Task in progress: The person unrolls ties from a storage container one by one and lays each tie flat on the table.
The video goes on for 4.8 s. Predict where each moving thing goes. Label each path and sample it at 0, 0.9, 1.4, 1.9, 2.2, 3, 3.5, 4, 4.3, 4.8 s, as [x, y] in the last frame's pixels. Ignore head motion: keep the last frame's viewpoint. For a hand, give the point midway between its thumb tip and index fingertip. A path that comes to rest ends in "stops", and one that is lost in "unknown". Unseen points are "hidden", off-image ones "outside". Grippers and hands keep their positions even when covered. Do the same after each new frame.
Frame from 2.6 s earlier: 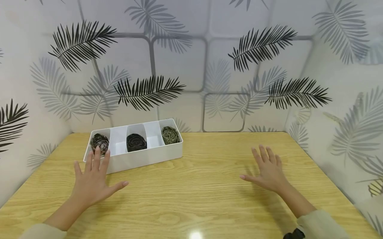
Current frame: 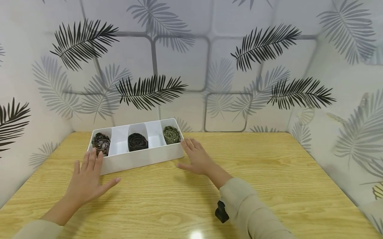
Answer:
white divided storage container: [136, 147] [137, 147] [139, 147] [143, 146] [145, 145] [151, 144] [155, 143] [160, 143] [163, 143] [167, 143]
left hand: [118, 161] [119, 161] [121, 160] [125, 158] [127, 158] [133, 155] unknown
right hand: [182, 149] [178, 149] [180, 149] [184, 148] [183, 145] [188, 145] [192, 146] [195, 148] [198, 148] [202, 149]

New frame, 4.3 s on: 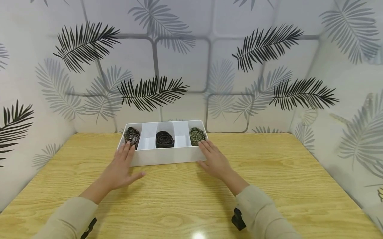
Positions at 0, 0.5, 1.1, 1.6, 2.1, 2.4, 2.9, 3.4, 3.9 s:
white divided storage container: [164, 144] [168, 144] [174, 145] [179, 144] [183, 144] [185, 145] [189, 145] stops
right hand: [200, 149] [204, 150] [210, 151] [213, 151] unknown

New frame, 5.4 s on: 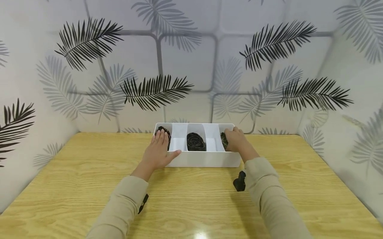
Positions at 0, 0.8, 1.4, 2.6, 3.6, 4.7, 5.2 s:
green floral tie: [225, 139] [227, 133] [235, 130] [227, 170] [214, 191] stops
right hand: [224, 141] [226, 132] [232, 127] [217, 151] [206, 170] [212, 174] [205, 175]

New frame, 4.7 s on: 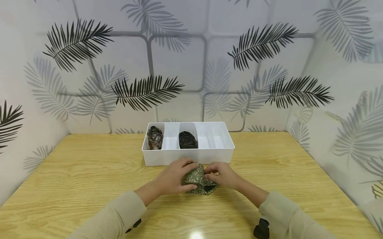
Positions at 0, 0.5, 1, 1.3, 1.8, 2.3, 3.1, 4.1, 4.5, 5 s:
green floral tie: [198, 180] [197, 183] [190, 182] [188, 181] [187, 181] [189, 180] stops
left hand: [199, 171] [197, 174] [189, 174] [186, 173] [182, 173] [181, 171] [179, 168] [175, 166] [173, 165] [169, 164]
right hand: [204, 171] [197, 173] [195, 177] [194, 177] [195, 177] [199, 175] [203, 174] [211, 173] [211, 173] [208, 174]

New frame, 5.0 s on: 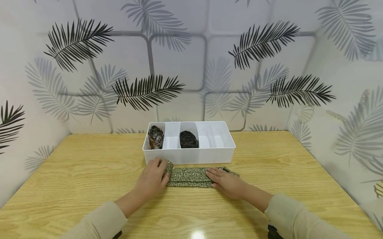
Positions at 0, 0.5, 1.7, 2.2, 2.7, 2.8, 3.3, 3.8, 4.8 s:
left hand: [170, 164] [167, 166] [161, 165] [156, 164] [157, 166] [156, 166] [150, 164] [150, 164] [146, 165]

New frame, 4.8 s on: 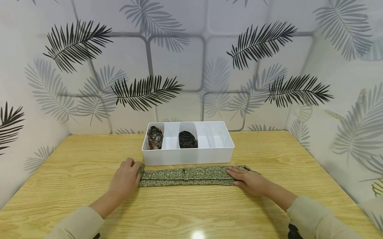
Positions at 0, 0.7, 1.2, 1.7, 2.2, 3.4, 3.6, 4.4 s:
left hand: [145, 165] [139, 166] [134, 166] [133, 165] [130, 165] [126, 165] [123, 164] [118, 164]
right hand: [228, 172] [229, 172] [229, 172] [230, 172] [232, 173] [236, 172] stops

